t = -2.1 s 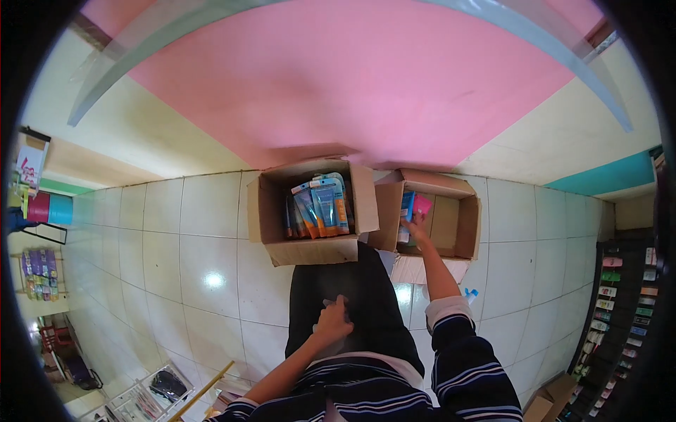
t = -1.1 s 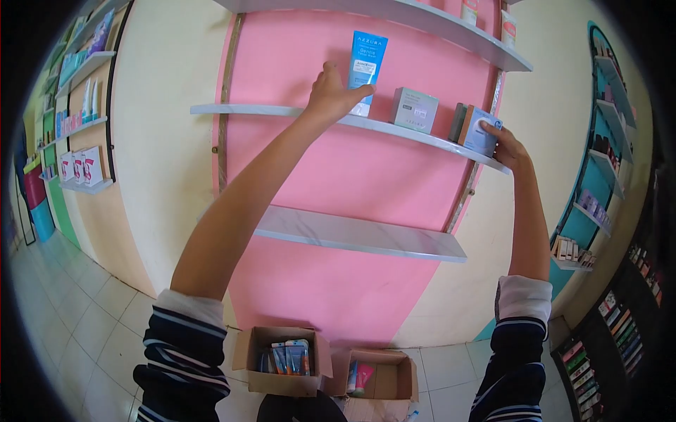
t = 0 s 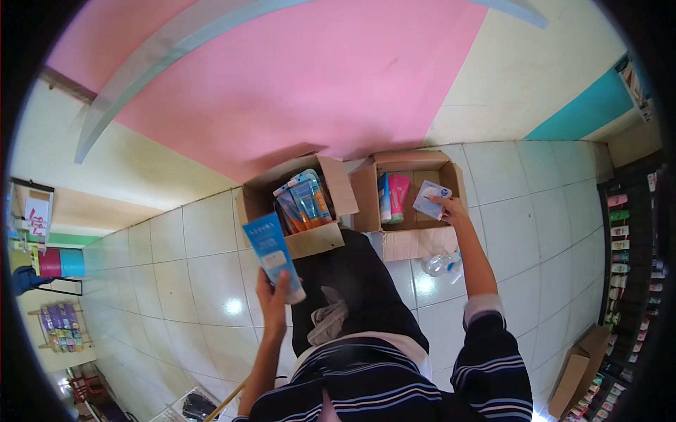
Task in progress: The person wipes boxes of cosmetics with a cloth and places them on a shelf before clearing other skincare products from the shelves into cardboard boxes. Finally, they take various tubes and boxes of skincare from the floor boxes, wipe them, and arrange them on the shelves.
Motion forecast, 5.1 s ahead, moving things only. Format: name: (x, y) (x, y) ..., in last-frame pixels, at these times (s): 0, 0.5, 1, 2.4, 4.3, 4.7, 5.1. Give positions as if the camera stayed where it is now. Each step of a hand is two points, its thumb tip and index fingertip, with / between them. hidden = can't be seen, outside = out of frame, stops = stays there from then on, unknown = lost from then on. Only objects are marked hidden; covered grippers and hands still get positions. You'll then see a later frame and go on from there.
blue Azzura tube: (274, 256) (325, 244) (402, 195) stops
bunch of small blue, tan and grey boxes: (432, 199) (416, 205) (426, 206) stops
left hand: (282, 270)/(280, 264) (331, 257)/(328, 253) (377, 262)/(365, 232) (280, 285)/(261, 257) unknown
right hand: (432, 197)/(434, 193) (408, 202)/(418, 191) (398, 198)/(403, 196) unknown

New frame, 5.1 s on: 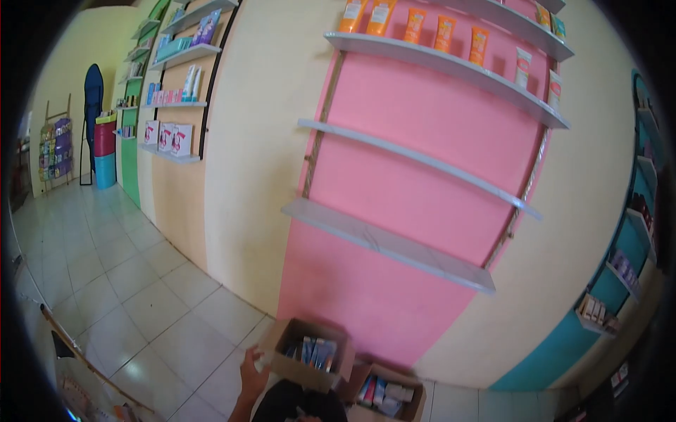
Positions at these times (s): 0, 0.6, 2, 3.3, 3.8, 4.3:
grey cloth: hidden (255, 297) (108, 28) (233, 376) stops
pair of large orange tubes: (367, 15) (367, 15) (367, 15) (463, 50) (406, 410) (406, 393)

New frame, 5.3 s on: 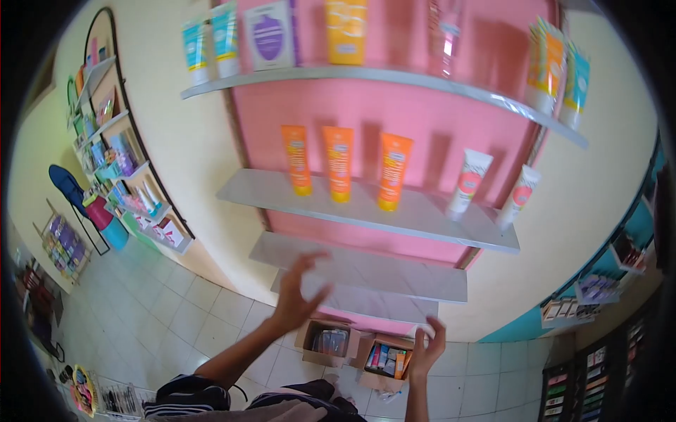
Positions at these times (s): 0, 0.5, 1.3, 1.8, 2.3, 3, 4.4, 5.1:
three slim orange tubes: (339, 165) (342, 163) (409, 380) (395, 379) (392, 366) (398, 360) stops
white tube with pink circle: (469, 184) (469, 184) (469, 184) (469, 184) (469, 184) (469, 184) (390, 363) (390, 352)
white tube with pink circle: (519, 196) (519, 196) (519, 196) (519, 196) (519, 196) (519, 196) (406, 368) (402, 354)
left hand: (329, 284)/(322, 255) (327, 160)/(329, 151) (395, 391)/(404, 367) (320, 394)/(333, 375) (336, 384)/(351, 366) (335, 393)/(353, 375) (391, 370)/(390, 364) (364, 366)/(365, 357)
right hand: (420, 330)/(431, 318) (341, 180)/(356, 155) (393, 382)/(396, 376) (384, 375)/(389, 381) (382, 363)/(382, 370) (337, 398)/(343, 399) (398, 367)/(400, 370) (371, 396)/(375, 397)

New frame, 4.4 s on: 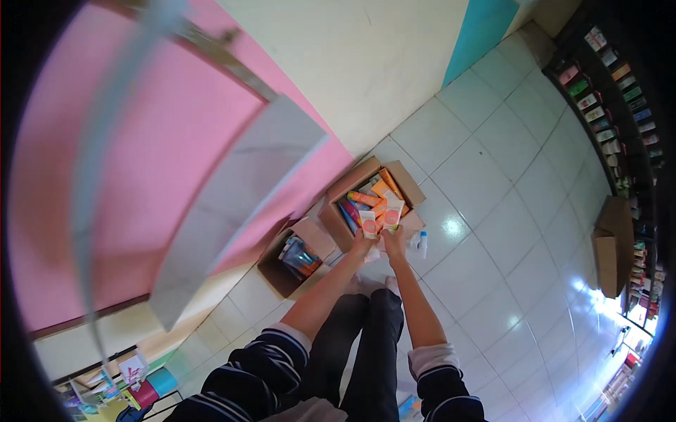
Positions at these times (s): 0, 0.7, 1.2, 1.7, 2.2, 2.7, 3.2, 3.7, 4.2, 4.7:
white tube with pink circle: (369, 224) (364, 196) stops
white tube with pink circle: (392, 215) (374, 188) stops
pair of teal sunburst tubes: hidden hidden hidden hidden hidden hidden hidden (366, 300) (350, 210) (349, 202)
white and purple sunscreen box: hidden hidden hidden hidden hidden hidden hidden (403, 308) (383, 205) (381, 188)
left hand: (378, 233)/(370, 225) (344, 264)/(334, 248) unknown
right hand: (382, 225)/(389, 221) (394, 287)/(401, 280) unknown

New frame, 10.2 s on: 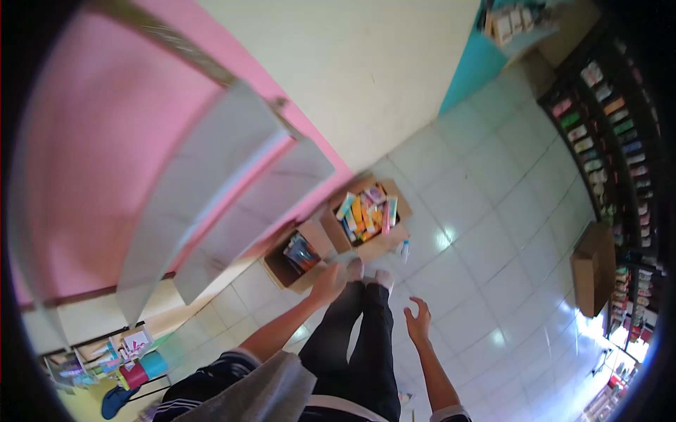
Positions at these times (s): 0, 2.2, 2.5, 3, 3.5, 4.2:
pair of yellow and magenta boxes: hidden hidden hidden (305, 292) (354, 230) (359, 222)
pale pink tube with purple cap: hidden hidden hidden (399, 289) (377, 218) (371, 198)

